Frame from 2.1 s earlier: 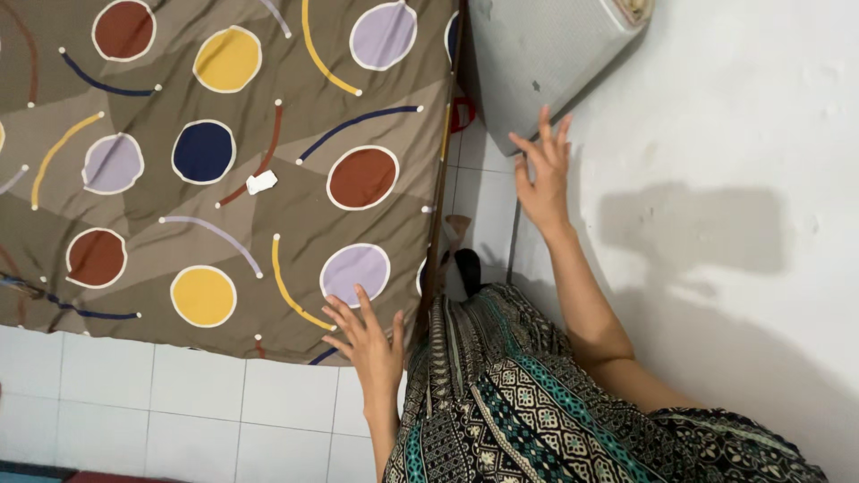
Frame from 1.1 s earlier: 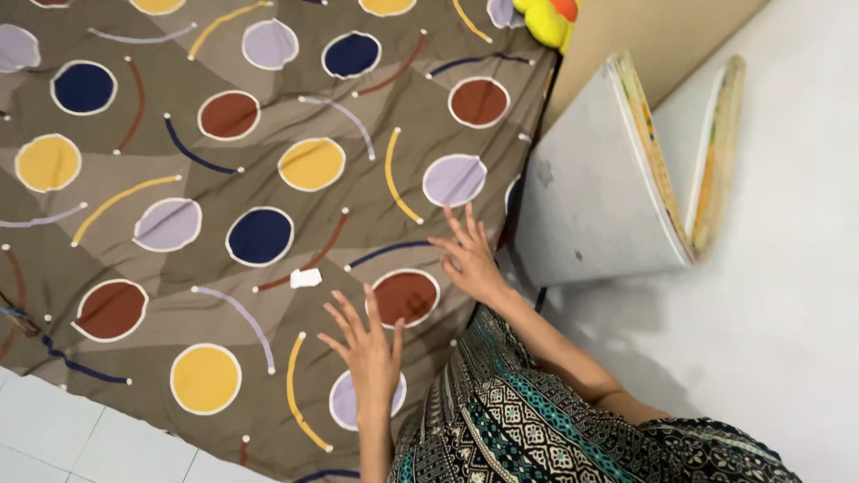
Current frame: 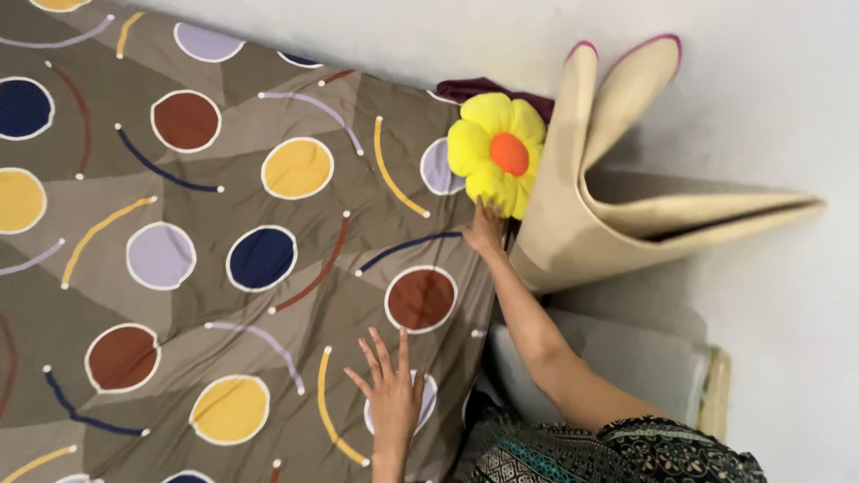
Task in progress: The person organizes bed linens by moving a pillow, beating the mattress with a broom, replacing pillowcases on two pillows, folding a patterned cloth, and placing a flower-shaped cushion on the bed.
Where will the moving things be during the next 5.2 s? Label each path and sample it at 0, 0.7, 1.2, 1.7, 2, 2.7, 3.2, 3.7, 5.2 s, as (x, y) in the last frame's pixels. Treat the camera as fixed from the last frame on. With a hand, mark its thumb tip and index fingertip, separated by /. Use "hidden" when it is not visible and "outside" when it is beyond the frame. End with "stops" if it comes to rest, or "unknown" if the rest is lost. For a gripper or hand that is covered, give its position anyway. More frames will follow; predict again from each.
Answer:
yellow flower-shaped cushion: (503, 154) (420, 226) (418, 225) (426, 225) (434, 281) (394, 480) outside outside outside
left hand: (423, 374)/(402, 330) (396, 259)/(383, 223) (377, 271)/(352, 248) (420, 276)/(424, 256) (444, 340)/(442, 327) outside outside outside outside
right hand: (459, 221)/(478, 186) (416, 248)/(414, 224) (423, 246)/(414, 215) (441, 245)/(430, 219) (452, 302)/(447, 274) (402, 455)/(390, 440) outside outside outside

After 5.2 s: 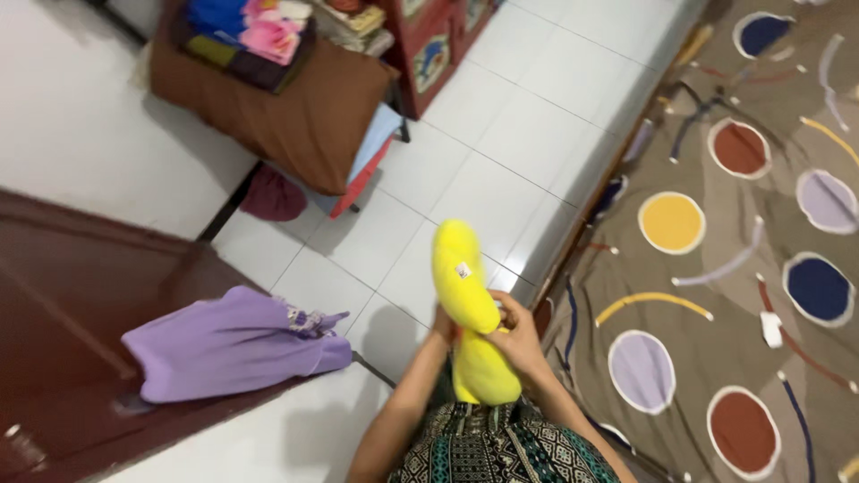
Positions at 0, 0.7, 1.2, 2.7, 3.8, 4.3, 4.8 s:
yellow flower-shaped cushion: (471, 315) (422, 193) (419, 49) outside outside hidden hidden
left hand: (456, 282)/(476, 282) (433, 220)/(423, 197) (369, 86)/(367, 62) (277, 74)/(248, 54) (530, 14)/outside outside outside
right hand: (476, 330)/(480, 296) (444, 206)/(464, 158) (484, 86)/(476, 103) (297, 59)/(277, 35) (569, 43)/(581, 34) outside outside

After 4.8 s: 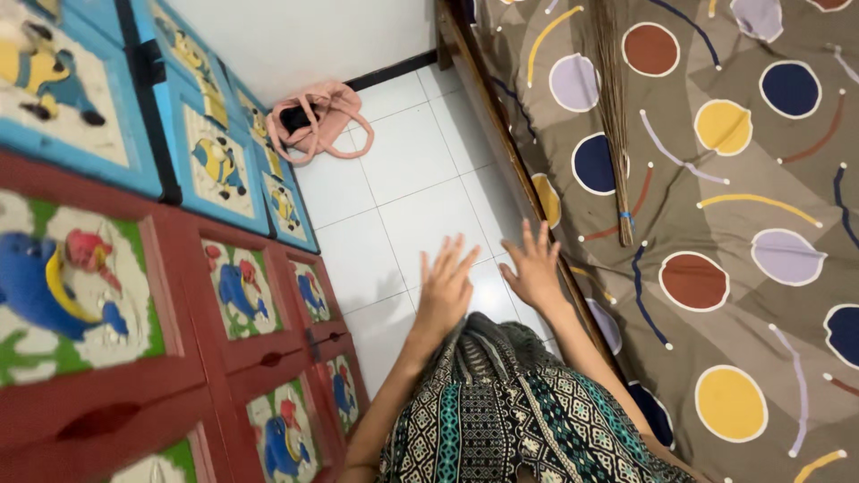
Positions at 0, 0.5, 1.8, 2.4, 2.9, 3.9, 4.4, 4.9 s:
brown stick broom: (609, 91) (609, 91) (600, 89) (740, 11) (605, 37) (694, 13) (699, 1) (721, 4)
left hand: (470, 280)/(483, 251) (463, 254)/(459, 217) (585, 166)/(582, 136) (559, 144)/(566, 117) (488, 133)/(488, 103) (500, 93)/(509, 68) (557, 2)/outside (602, 2)/outside
right hand: (501, 269)/(503, 244) (532, 261)/(539, 241) (618, 176)/(624, 177) (695, 56)/(693, 64) (607, 109)/(608, 126) (623, 78)/(614, 93) (678, 56)/(676, 64) (684, 21)/(697, 33)

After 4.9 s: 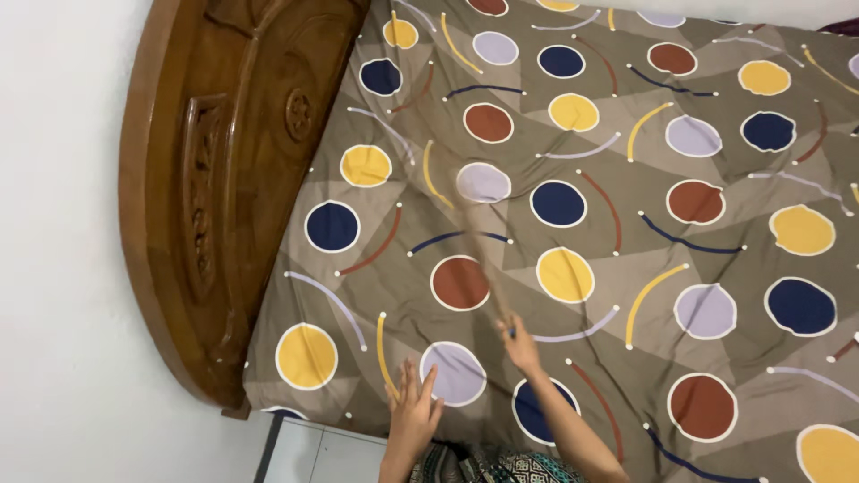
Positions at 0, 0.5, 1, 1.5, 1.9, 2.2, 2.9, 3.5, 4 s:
brown stick broom: (472, 235) (563, 200) (423, 147) (451, 84) (480, 92) (509, 117) (568, 240) (420, 278) (435, 271)
left hand: (440, 400)/(431, 365) (404, 335)/(405, 303) (387, 312)/(386, 282) (396, 296)/(391, 265) (389, 279)/(380, 246) (381, 295)/(369, 259) (384, 347)/(374, 306) (415, 397)/(404, 355) (404, 429)/(396, 386)
right hand: (495, 318)/(508, 306) (523, 267)/(515, 281) (462, 205)/(473, 204) (447, 180)/(458, 176) (475, 162)/(484, 158) (477, 196)/(492, 188) (517, 316)/(517, 328) (462, 390)/(476, 383) (462, 395)/(475, 407)

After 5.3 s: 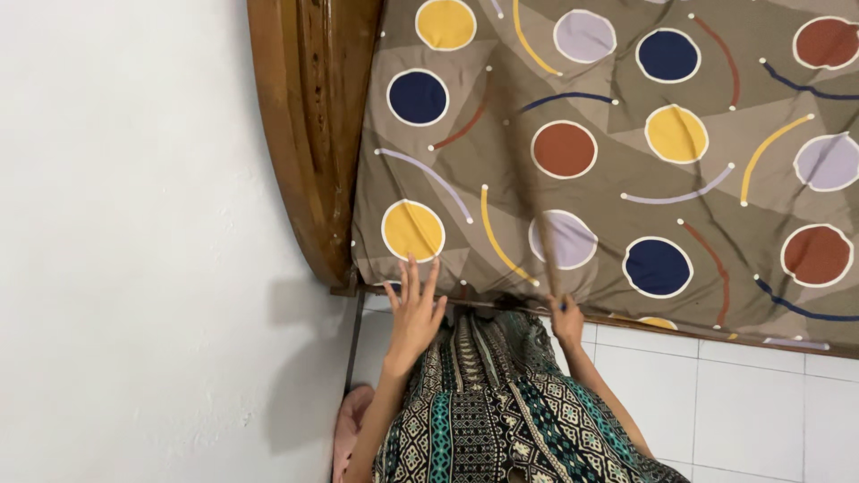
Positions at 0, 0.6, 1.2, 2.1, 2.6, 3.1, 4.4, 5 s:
brown stick broom: (528, 188) (494, 235) (508, 191) (564, 128) (660, 94) (604, 66) (554, 89) (610, 66)
left hand: (446, 298)/(435, 260) (457, 290)/(451, 252) (471, 296)/(468, 256) (510, 269)/(502, 230) (556, 239)/(548, 194) (518, 213)/(517, 167) (539, 204)/(536, 158) (563, 203)/(565, 158)
right hand: (541, 288)/(552, 293) (567, 348)/(583, 364) (555, 289)/(563, 299) (565, 241)/(569, 235) (649, 218)/(677, 182) (600, 197)/(627, 156) (577, 200)/(588, 165) (601, 190)/(628, 163)

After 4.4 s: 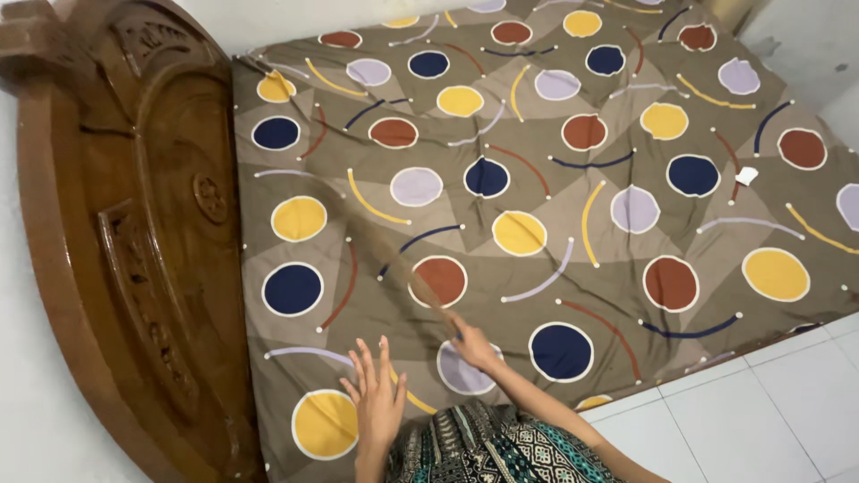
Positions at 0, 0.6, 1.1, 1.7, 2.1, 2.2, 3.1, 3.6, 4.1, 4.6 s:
brown stick broom: (389, 259) (420, 232) (437, 221) (385, 253) (446, 228) (476, 226) (426, 246) (439, 216) (442, 224) (436, 210)
left hand: (406, 376)/(383, 340) (424, 369)/(406, 330) (402, 381)/(379, 347) (395, 361)/(376, 327) (391, 378)/(380, 344) (392, 377)/(381, 343) (415, 367)/(408, 335) (406, 359)/(387, 324) (393, 373)/(371, 342) (406, 347)/(377, 315)
right hand: (452, 340)/(447, 307) (462, 329)/(472, 298) (467, 314)/(472, 296) (440, 344)/(440, 312) (483, 336)/(480, 294) (496, 333)/(496, 290) (478, 349)/(463, 307) (465, 332)/(460, 286) (481, 337)/(471, 298) (472, 322)/(459, 278)

